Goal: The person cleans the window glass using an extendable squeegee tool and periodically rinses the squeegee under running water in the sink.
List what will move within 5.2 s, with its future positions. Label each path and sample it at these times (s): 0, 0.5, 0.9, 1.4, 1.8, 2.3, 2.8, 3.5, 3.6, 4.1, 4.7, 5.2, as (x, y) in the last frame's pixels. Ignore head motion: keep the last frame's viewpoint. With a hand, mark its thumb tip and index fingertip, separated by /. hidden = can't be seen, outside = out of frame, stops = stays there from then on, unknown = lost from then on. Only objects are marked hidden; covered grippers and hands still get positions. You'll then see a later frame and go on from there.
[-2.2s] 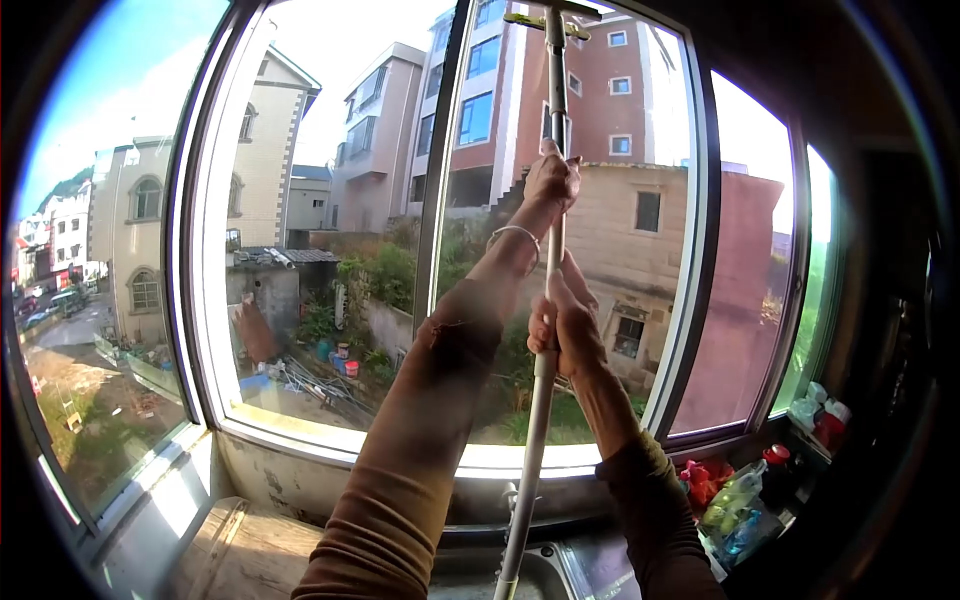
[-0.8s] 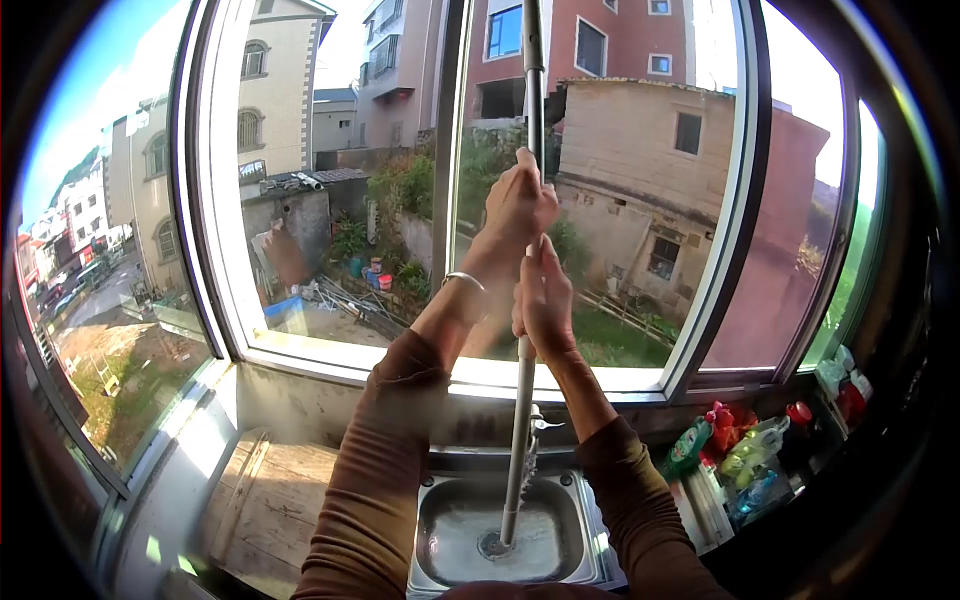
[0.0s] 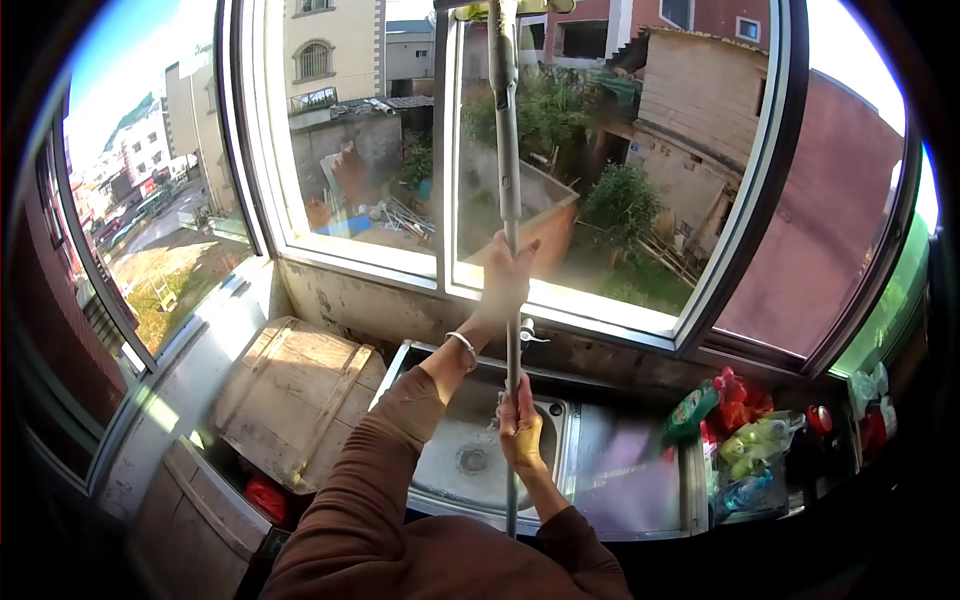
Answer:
white long-handled window squeegee: (510, 210) (503, 359) (494, 418) (567, 298) (593, 322) (558, 454) (580, 520) (523, 545) (520, 554) (500, 555) (483, 556) (474, 513)
left hand: (534, 241)/(521, 243) (524, 406)/(512, 399) (518, 470)/(506, 469) (578, 314)/(571, 326) (619, 240)/(606, 243) (568, 486)/(556, 482) (575, 561)/(581, 567) (533, 535)/(531, 545) (529, 545)/(527, 552) (507, 539)/(505, 546) (500, 558)/(498, 565) (502, 536)/(503, 542)
right hand: (506, 400)/(521, 371) (507, 513)/(519, 496) (505, 562)/(514, 546) (536, 466)/(549, 448) (572, 407)/(575, 393) (524, 588)/(530, 581) outside outside outside outside outside outside

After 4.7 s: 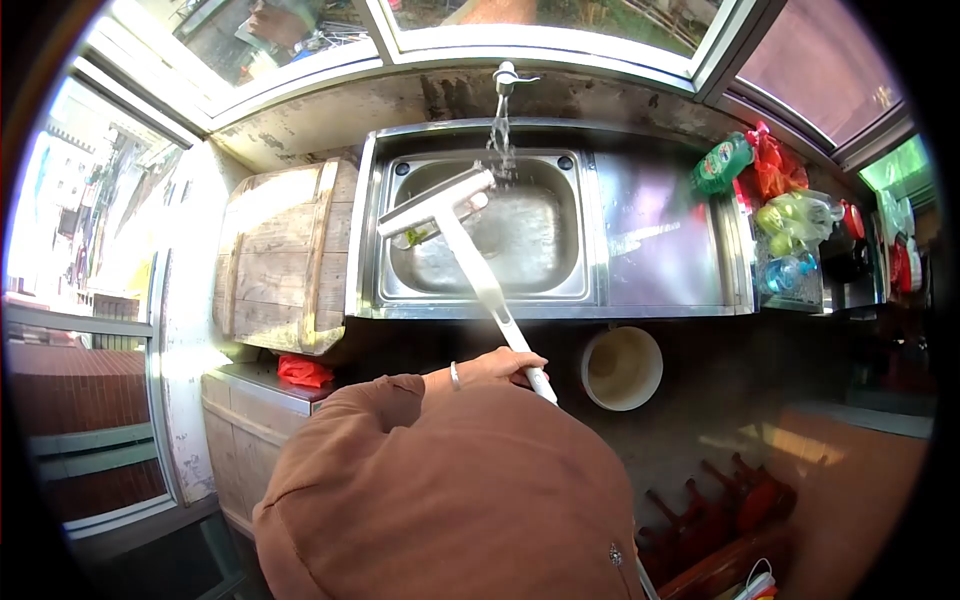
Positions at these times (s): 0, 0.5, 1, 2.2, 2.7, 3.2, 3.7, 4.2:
white long-handled window squeegee: (525, 357) (502, 308) hidden outside hidden hidden hidden hidden
left hand: (543, 361)/(543, 369) (539, 338)/(542, 345) unknown
right hand: (607, 501)/(609, 502) (604, 464)/(606, 458) (558, 227)/(555, 178) (412, 103)/(422, 130) outside unknown

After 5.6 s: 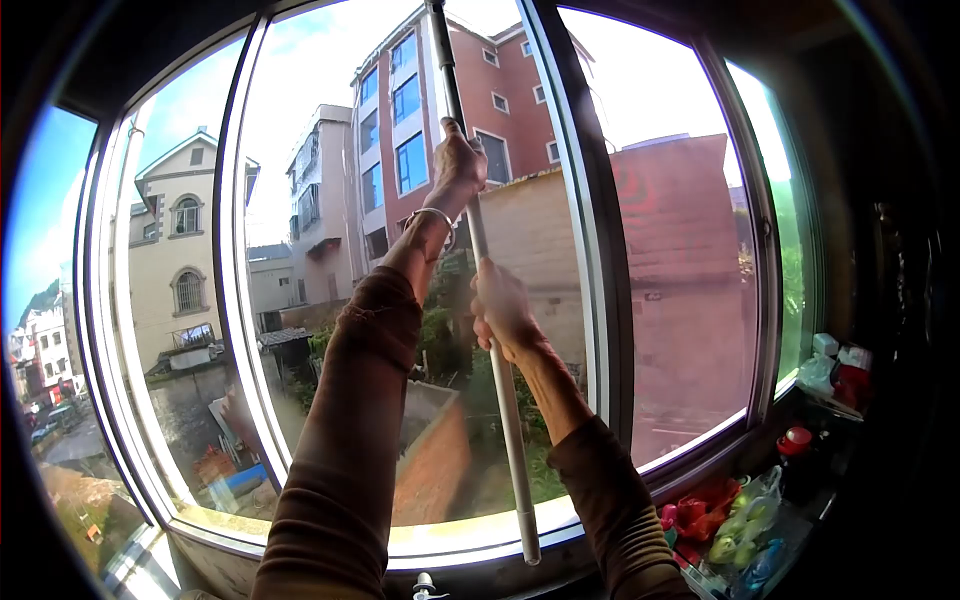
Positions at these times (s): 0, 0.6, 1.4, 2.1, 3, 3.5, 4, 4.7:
white long-handled window squeegee: (475, 225) (545, 241) (561, 325) (623, 425) (686, 275) (640, 273) (691, 399) (672, 349)
left hand: (471, 134)/(448, 125) (542, 161)/(509, 134) (571, 284)/(534, 247) (654, 511)/(615, 472) (708, 208)/(641, 172) (669, 230)/(611, 197) (716, 537)/(674, 484) (727, 510)/(685, 430)
right hand: (484, 264)/(475, 288) (561, 282)/(544, 314) (579, 428)/(561, 456) outside (676, 469)/(684, 408) (637, 392)/(649, 342) outside/(687, 593) outside/(692, 588)

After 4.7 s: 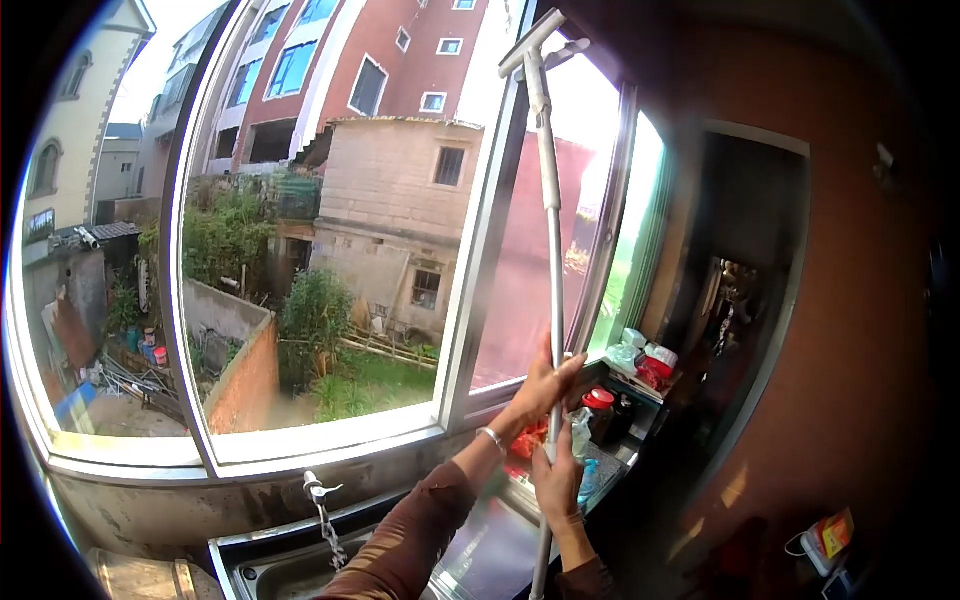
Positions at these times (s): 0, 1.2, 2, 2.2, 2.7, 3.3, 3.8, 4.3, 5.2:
white long-handled window squeegee: (557, 277) (537, 266) (519, 450) (511, 486) (490, 556) (492, 493) (470, 446) (445, 564) (392, 487)
left hand: (584, 362)/(553, 324) (558, 291)/(535, 261) (545, 557)/(521, 531) (542, 588)/(520, 565) outside (518, 567)/(522, 556) (487, 431)/(475, 433) (475, 573)/(467, 575) (402, 438)/(397, 444)
right hand: (537, 450)/(567, 418) (513, 373)/(536, 343) outside/(536, 587) outside outside outside outside outside (415, 557)/(419, 563)

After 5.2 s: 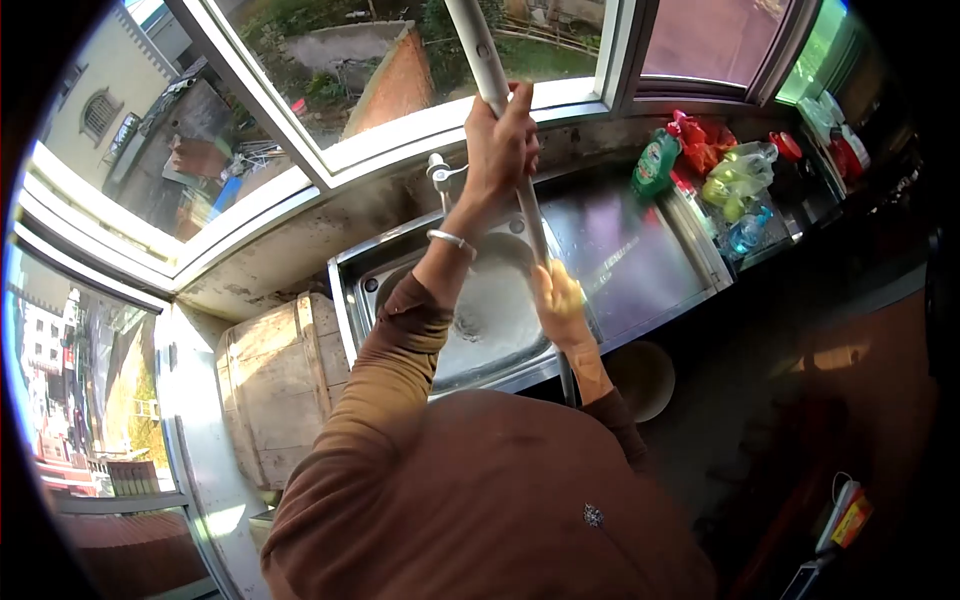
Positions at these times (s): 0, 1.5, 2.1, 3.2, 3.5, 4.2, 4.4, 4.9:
white long-handled window squeegee: (518, 165) (485, 148) (480, 286) (332, 172) (372, 214) outside hidden hidden
left hand: (531, 90)/(526, 101) (498, 117)/(494, 125) (513, 296)/(514, 301) (345, 133)/(306, 139) (443, 244)/(423, 251) unknown
right hand: (538, 270)/(543, 278) (530, 281)/(538, 289) (558, 394)/(573, 400) (446, 324)/(457, 326) (521, 375)/(527, 379) (369, 121)/(369, 168) unknown

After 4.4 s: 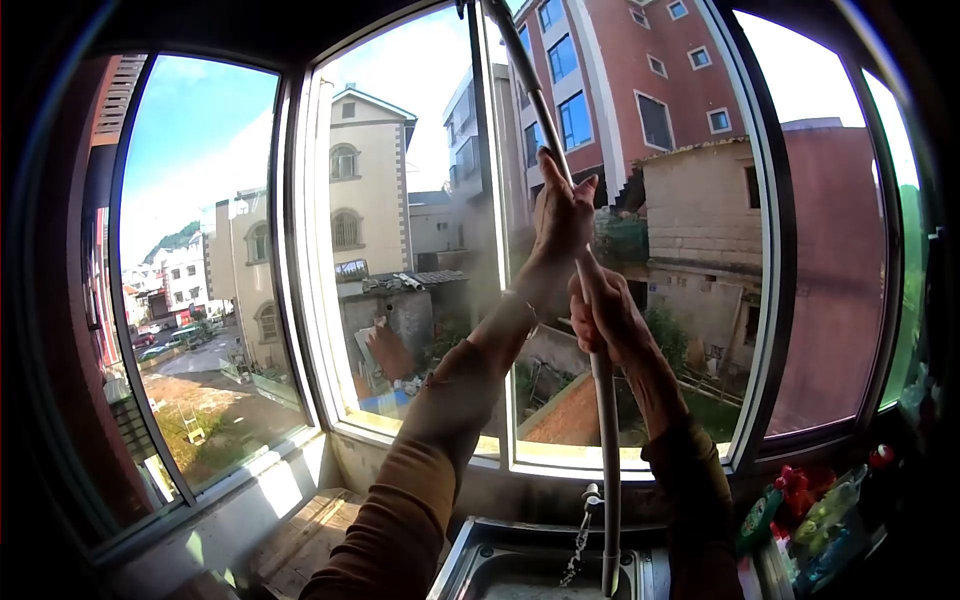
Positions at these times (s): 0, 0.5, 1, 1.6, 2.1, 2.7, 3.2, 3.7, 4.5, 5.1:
white long-handled window squeegee: (582, 247) (541, 168) (585, 262) (595, 461) (565, 554) (563, 543) (560, 585) (613, 523) (611, 584) (671, 548)
left hand: (587, 176)/(556, 156) (550, 98)/(531, 99) (586, 203)/(543, 179) (608, 434)/(584, 417) (593, 559)/(583, 560) (594, 535)/(591, 540) (588, 583)/(584, 588) (634, 497)/(632, 500) (627, 597)/(626, 596) (681, 551)/(675, 551)
right hand: (588, 255)/(578, 299) (529, 142)/(534, 186) (578, 263)/(585, 304) (621, 577)/(623, 595) outside outside outside outside outside outside

